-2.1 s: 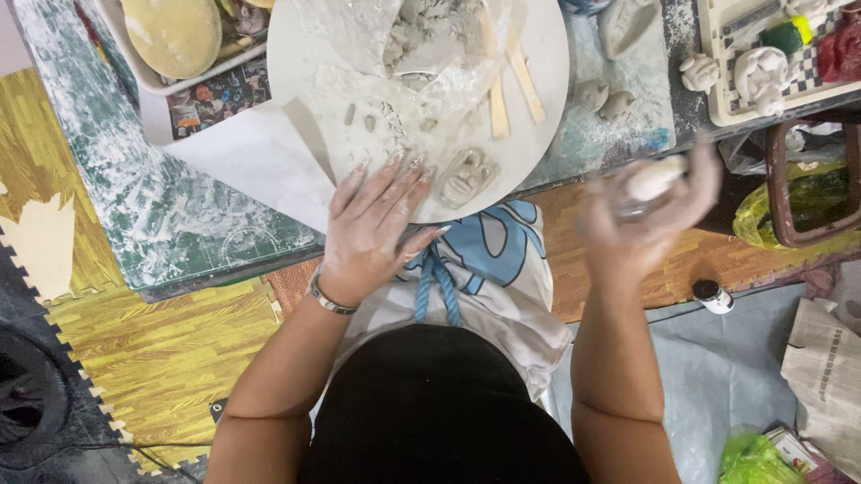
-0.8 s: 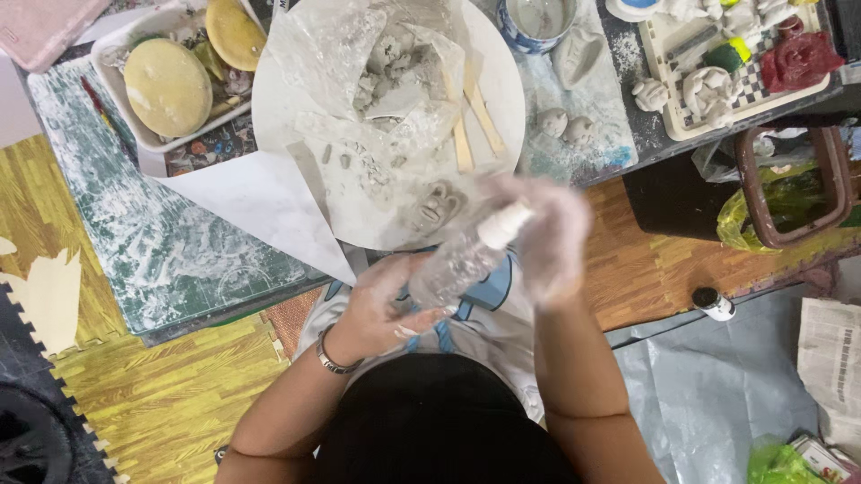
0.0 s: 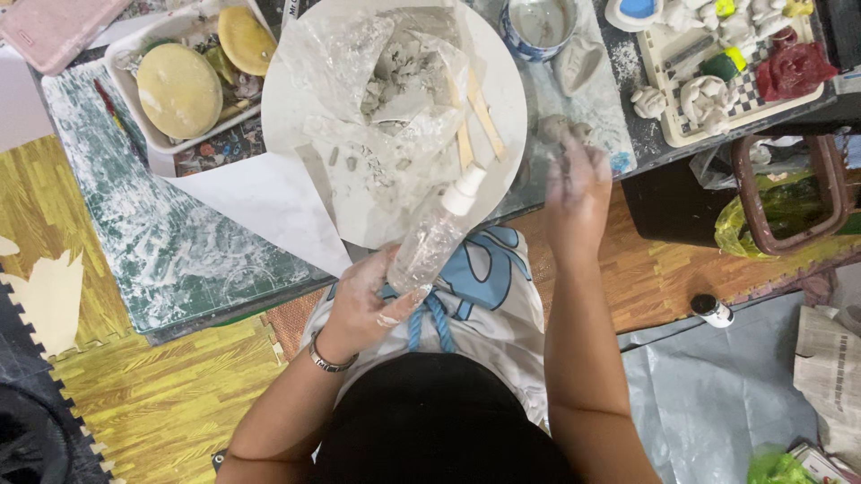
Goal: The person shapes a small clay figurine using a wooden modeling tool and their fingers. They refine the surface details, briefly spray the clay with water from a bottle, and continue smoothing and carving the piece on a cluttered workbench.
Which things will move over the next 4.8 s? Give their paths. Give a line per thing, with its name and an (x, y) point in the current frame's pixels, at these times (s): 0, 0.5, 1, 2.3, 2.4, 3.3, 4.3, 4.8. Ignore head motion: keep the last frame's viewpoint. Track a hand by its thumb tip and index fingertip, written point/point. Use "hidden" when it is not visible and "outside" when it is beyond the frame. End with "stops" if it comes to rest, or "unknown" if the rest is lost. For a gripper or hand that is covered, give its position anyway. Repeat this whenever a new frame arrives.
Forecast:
clear spray bottle: (436, 235) (473, 261) (475, 260) (630, 74) (612, 73) (570, 75) stops
small clay figurine: (442, 211) (442, 211) (442, 211) (442, 211) (442, 211) (442, 211) (501, 146) (494, 169)
left hand: (423, 293)/(419, 252) (451, 312)/(444, 268) (465, 302)/(443, 261) (421, 269)/(389, 223) (418, 266)/(387, 222) (448, 278)/(451, 239) (445, 284)/(437, 247) (416, 264)/(413, 222)
right hand: (551, 164)/(559, 135) (572, 198)/(582, 173) (542, 221)/(533, 200) (628, 57)/(668, 23) (610, 61)/(643, 24) (477, 214)/(559, 161) (482, 171)/(560, 125) (478, 191)/(545, 153)

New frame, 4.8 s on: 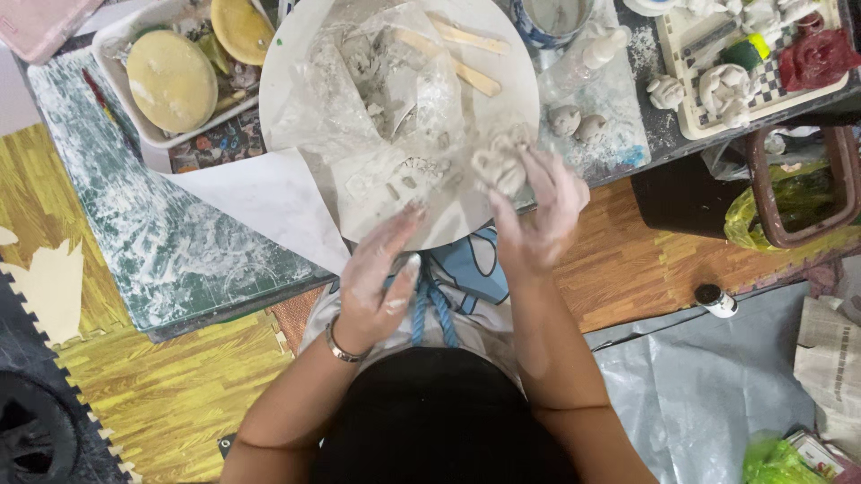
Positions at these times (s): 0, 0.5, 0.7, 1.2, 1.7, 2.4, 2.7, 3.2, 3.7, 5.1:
small clay figurine: (500, 164) (459, 252) (457, 256) (456, 257) (457, 256) (457, 244) (455, 246) (455, 244) (455, 243) (462, 234)
left hand: (416, 261)/(414, 218) (437, 272)/(434, 235) (433, 276)/(433, 243) (431, 281)/(430, 251) (427, 284)/(421, 242) (435, 272)/(390, 201) (440, 275)/(395, 201) (437, 269)/(396, 203) (436, 270)/(396, 204) (399, 249)/(377, 203)
right hand: (482, 185)/(554, 148) (453, 278)/(534, 241) (449, 282)/(529, 244) (446, 281)/(524, 245) (446, 281)/(528, 237) (447, 261)/(504, 229) (452, 258)/(494, 230) (445, 259)/(493, 229) (445, 259)/(485, 224) (449, 253)/(492, 214)

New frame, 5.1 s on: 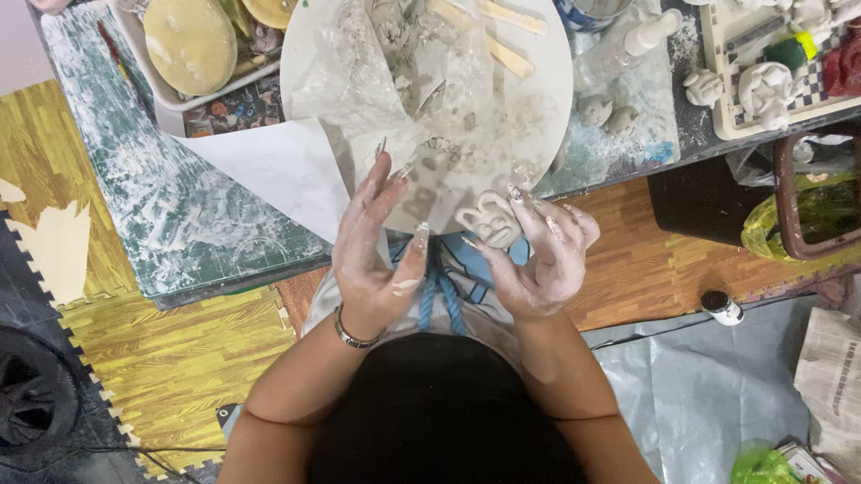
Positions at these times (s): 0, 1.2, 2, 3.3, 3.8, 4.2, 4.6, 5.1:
small clay figurine: (490, 221) (471, 203) (468, 207) stops
wooden modeling tool: (486, 38) (486, 38) (486, 38) (558, 92) (574, 195) (561, 201) (546, 200) (541, 203)
left hand: (420, 232)/(401, 182) (348, 183)/(357, 185) (468, 269)/(456, 170) (472, 259)/(452, 161) (482, 239)/(460, 162) stops
right hand: (469, 240)/(520, 203) (472, 237)/(496, 169) (523, 86)/(549, 60) (529, 89)/(530, 89) (556, 205)/(540, 214) (543, 206)/(532, 211) (531, 206)/(526, 212) (527, 208)/(524, 214)

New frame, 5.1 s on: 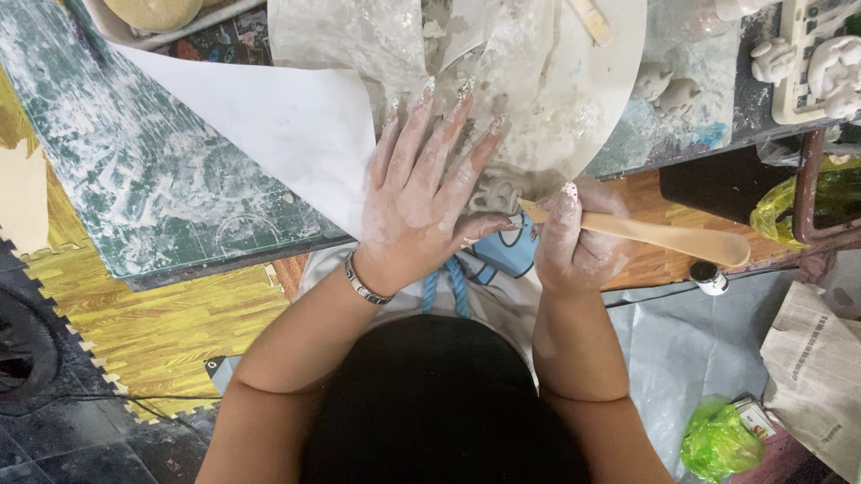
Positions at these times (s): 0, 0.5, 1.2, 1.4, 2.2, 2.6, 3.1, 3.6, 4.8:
wooden modeling tool: (635, 229) (632, 228) (624, 227) (621, 226) (687, 210) (639, 328) (662, 274) (648, 223) (633, 226)
left hand: (516, 228)/(496, 129) (515, 226)/(495, 129) (515, 227)/(494, 128) (513, 230)/(493, 127) (511, 253)/(498, 147) (506, 317)/(492, 285) (455, 263)/(442, 231) (524, 245)/(524, 169) (528, 245)/(525, 175)
right hand: (571, 194)/(562, 198) (566, 187)/(557, 194) (560, 184)/(552, 194) (556, 184)/(549, 200) (624, 203)/(602, 220) (571, 342)/(542, 306) (621, 263)/(598, 235) (579, 190)/(567, 197) (562, 182)/(558, 196)

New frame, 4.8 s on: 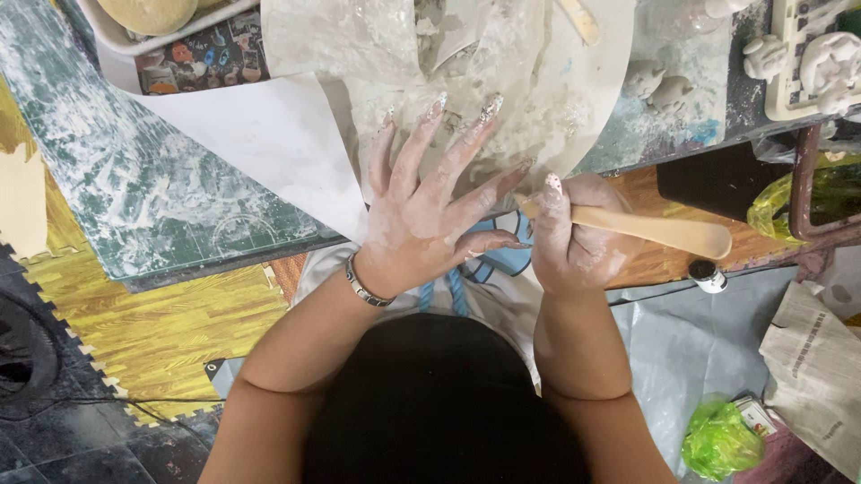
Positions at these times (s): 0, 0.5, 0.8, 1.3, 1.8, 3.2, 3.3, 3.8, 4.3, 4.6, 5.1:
small clay figurine: (503, 184) (505, 184) (506, 183) (505, 184) (505, 183) (507, 183) (507, 183) (507, 183) (521, 174) stops
wooden modeling tool: (623, 223) (613, 217) (611, 210) (613, 207) (613, 208) (643, 194) (630, 242) (655, 281) (552, 243) (543, 240) (551, 242)
left hand: (520, 243)/(517, 174) (520, 242)/(514, 175) (521, 240)/(513, 171) (519, 242)/(513, 170) (517, 244)/(513, 170) (517, 271)/(513, 199) (509, 280)/(503, 225) (472, 257)/(454, 242) (392, 261)/(442, 249) (394, 254)/(445, 246) (382, 248)/(447, 246)
right hand: (553, 180)/(550, 194) (542, 172)/(541, 191) (533, 173)/(540, 187) (533, 173)/(543, 185) (531, 175)/(543, 190) (576, 193)/(552, 215) (563, 239)/(545, 241) (646, 282)/(588, 246) (518, 217)/(551, 220) (505, 211)/(541, 219) (517, 214)/(551, 215)

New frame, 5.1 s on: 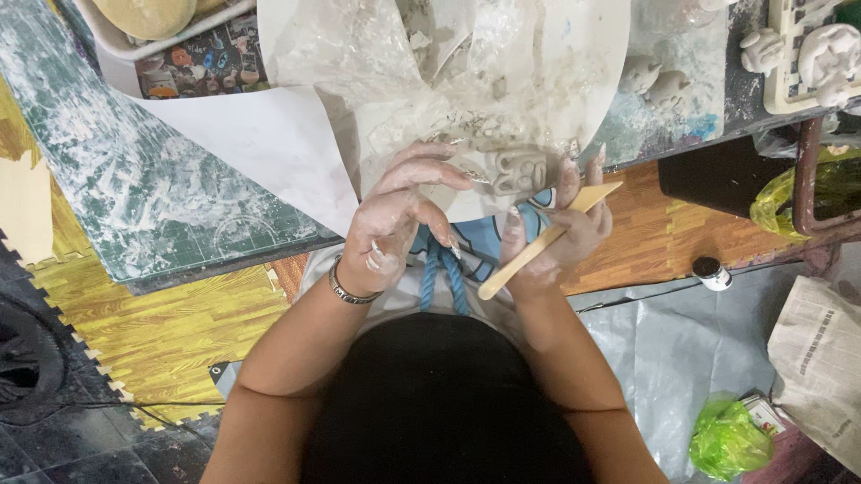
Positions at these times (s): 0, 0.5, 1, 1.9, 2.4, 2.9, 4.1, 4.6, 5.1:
small clay figurine: (518, 172) (512, 174) (512, 174) (517, 192) stops
wooden modeling tool: (549, 237) (559, 247) (649, 262) (609, 269) (606, 270) (604, 266) (604, 277) (602, 282) (613, 293)
round white work board: (443, 42) (443, 42) (460, 43) (432, 50) stops
left hand: (377, 245)/(444, 243) (396, 252)/(446, 223) (448, 257)/(437, 161) (519, 274)/(514, 203) (517, 282)/(510, 208) (518, 280)/(511, 206) (517, 278)/(511, 205) (515, 278)/(512, 203) (517, 279)/(514, 199)
right hand: (514, 209)/(549, 210) (533, 215)/(561, 210) (658, 257)/(599, 212) (585, 226)/(597, 224) (577, 224)/(585, 224) (572, 220)/(586, 221) (570, 219)/(557, 226) (566, 220)/(560, 234) (571, 232)/(567, 251)

